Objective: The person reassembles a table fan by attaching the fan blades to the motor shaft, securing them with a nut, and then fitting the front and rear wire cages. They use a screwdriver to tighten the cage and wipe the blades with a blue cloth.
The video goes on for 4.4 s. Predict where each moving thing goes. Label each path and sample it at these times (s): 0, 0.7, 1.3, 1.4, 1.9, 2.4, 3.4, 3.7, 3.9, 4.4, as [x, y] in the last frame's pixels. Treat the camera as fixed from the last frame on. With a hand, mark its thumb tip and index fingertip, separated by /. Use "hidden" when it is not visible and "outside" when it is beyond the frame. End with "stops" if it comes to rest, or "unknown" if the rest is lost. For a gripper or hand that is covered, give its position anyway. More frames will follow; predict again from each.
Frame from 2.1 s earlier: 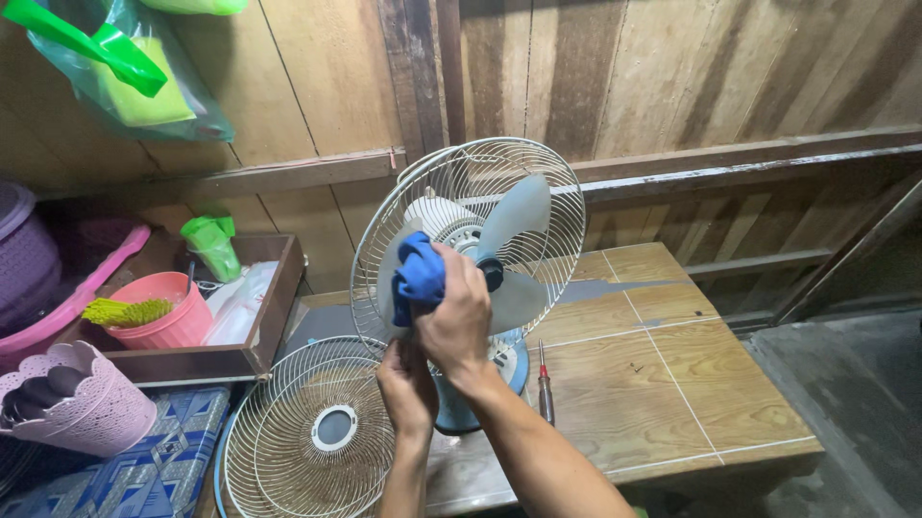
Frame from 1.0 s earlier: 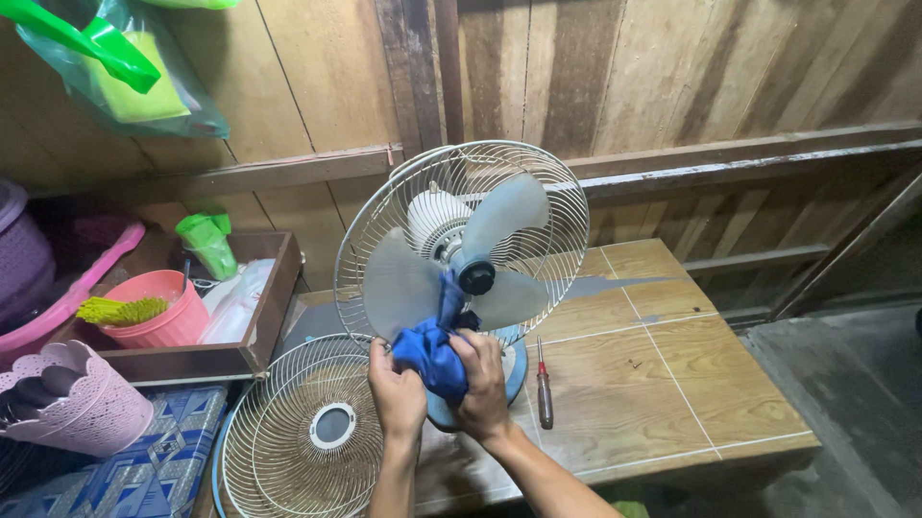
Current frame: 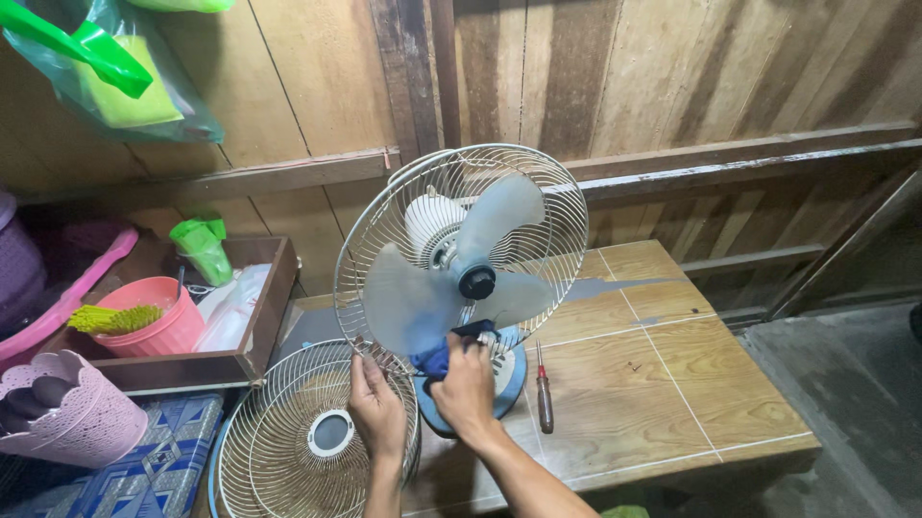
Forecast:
blue cloth: [444, 353] [364, 269] [463, 179] [496, 185] [536, 258] [473, 340] [467, 385] [472, 424] [481, 424] [494, 389]
left hand: [372, 361]/[368, 352] [380, 357]/[373, 338] [383, 356]/[371, 336] [382, 357]/[369, 335] [381, 360]/[370, 338] [381, 361]/[373, 339] [446, 417]/[417, 403] [450, 442]/[473, 426] [474, 447]/[476, 431] [490, 453]/[457, 400]
right hand: [444, 376]/[453, 333] [372, 271]/[381, 228] [495, 187]/[490, 155] [522, 188]/[509, 160] [547, 274]/[542, 255] [476, 369]/[475, 337] [482, 416]/[482, 383] [480, 464]/[492, 422] [485, 465]/[505, 417] [489, 391]/[502, 371]

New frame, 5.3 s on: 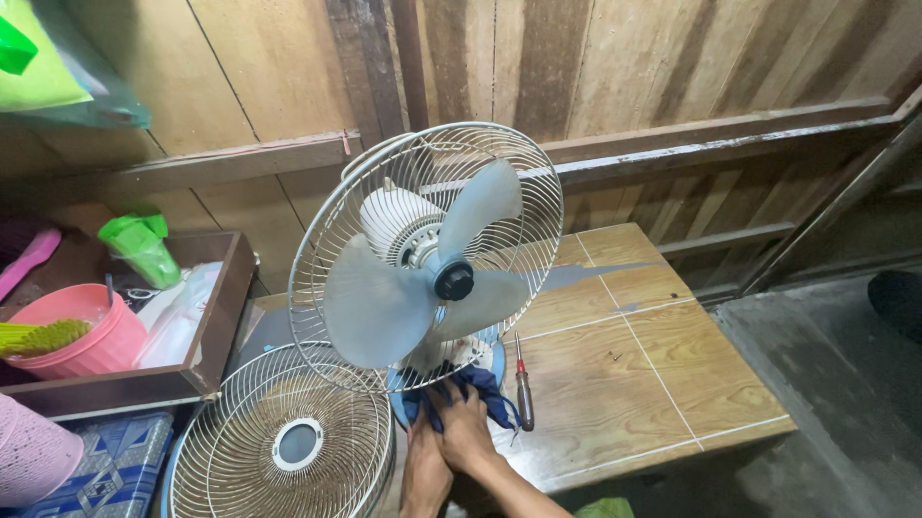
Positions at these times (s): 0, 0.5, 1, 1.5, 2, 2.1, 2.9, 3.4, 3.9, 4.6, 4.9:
blue cloth: [468, 394] [473, 426] [510, 405] [505, 438] stops
left hand: [441, 436]/[430, 402] [456, 453]/[455, 423] [509, 435]/[486, 410] [411, 389]/[412, 366] [366, 342]/[389, 332] [366, 341]/[389, 332] [370, 343]/[389, 329] [373, 344]/[394, 334] stops
right hand: [436, 422]/[432, 389] [468, 440]/[485, 398] [491, 439]/[504, 399] [497, 367]/[517, 347] [435, 293]/[467, 275] [440, 299]/[461, 269] [435, 286]/[468, 276] [438, 287]/[474, 281] [436, 291]/[472, 277] [436, 291]/[475, 284] [439, 297]/[467, 278]

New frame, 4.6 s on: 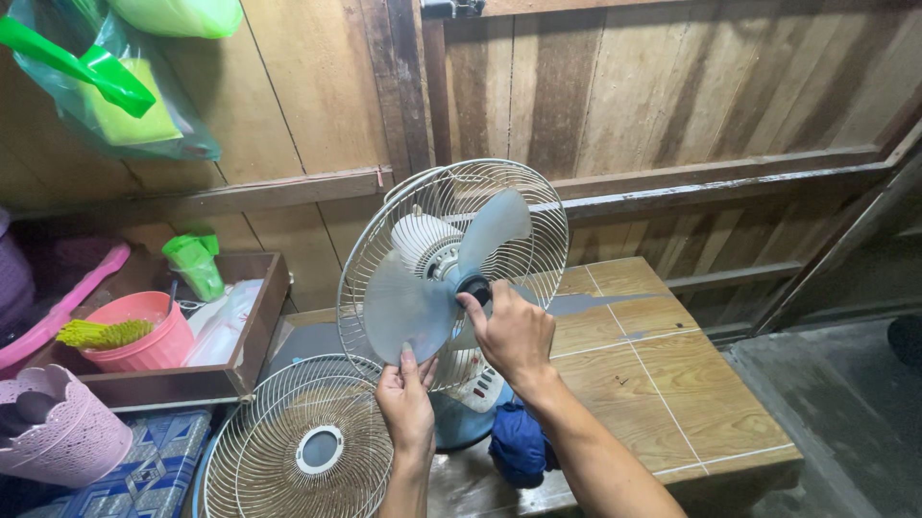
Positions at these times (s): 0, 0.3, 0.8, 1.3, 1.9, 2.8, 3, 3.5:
left hand: [405, 353]/[421, 343] [405, 353]/[421, 345] [408, 353]/[424, 349] [410, 355]/[427, 348] [416, 359]/[432, 363] [431, 304]/[401, 284] [417, 291]/[416, 282] [423, 335]/[433, 333]
right hand: [459, 301]/[493, 297] [462, 306]/[486, 291] [462, 312]/[488, 276] [462, 308]/[489, 281] [462, 313]/[479, 276] [464, 317]/[476, 272] [461, 309]/[486, 273] [458, 313]/[478, 273]

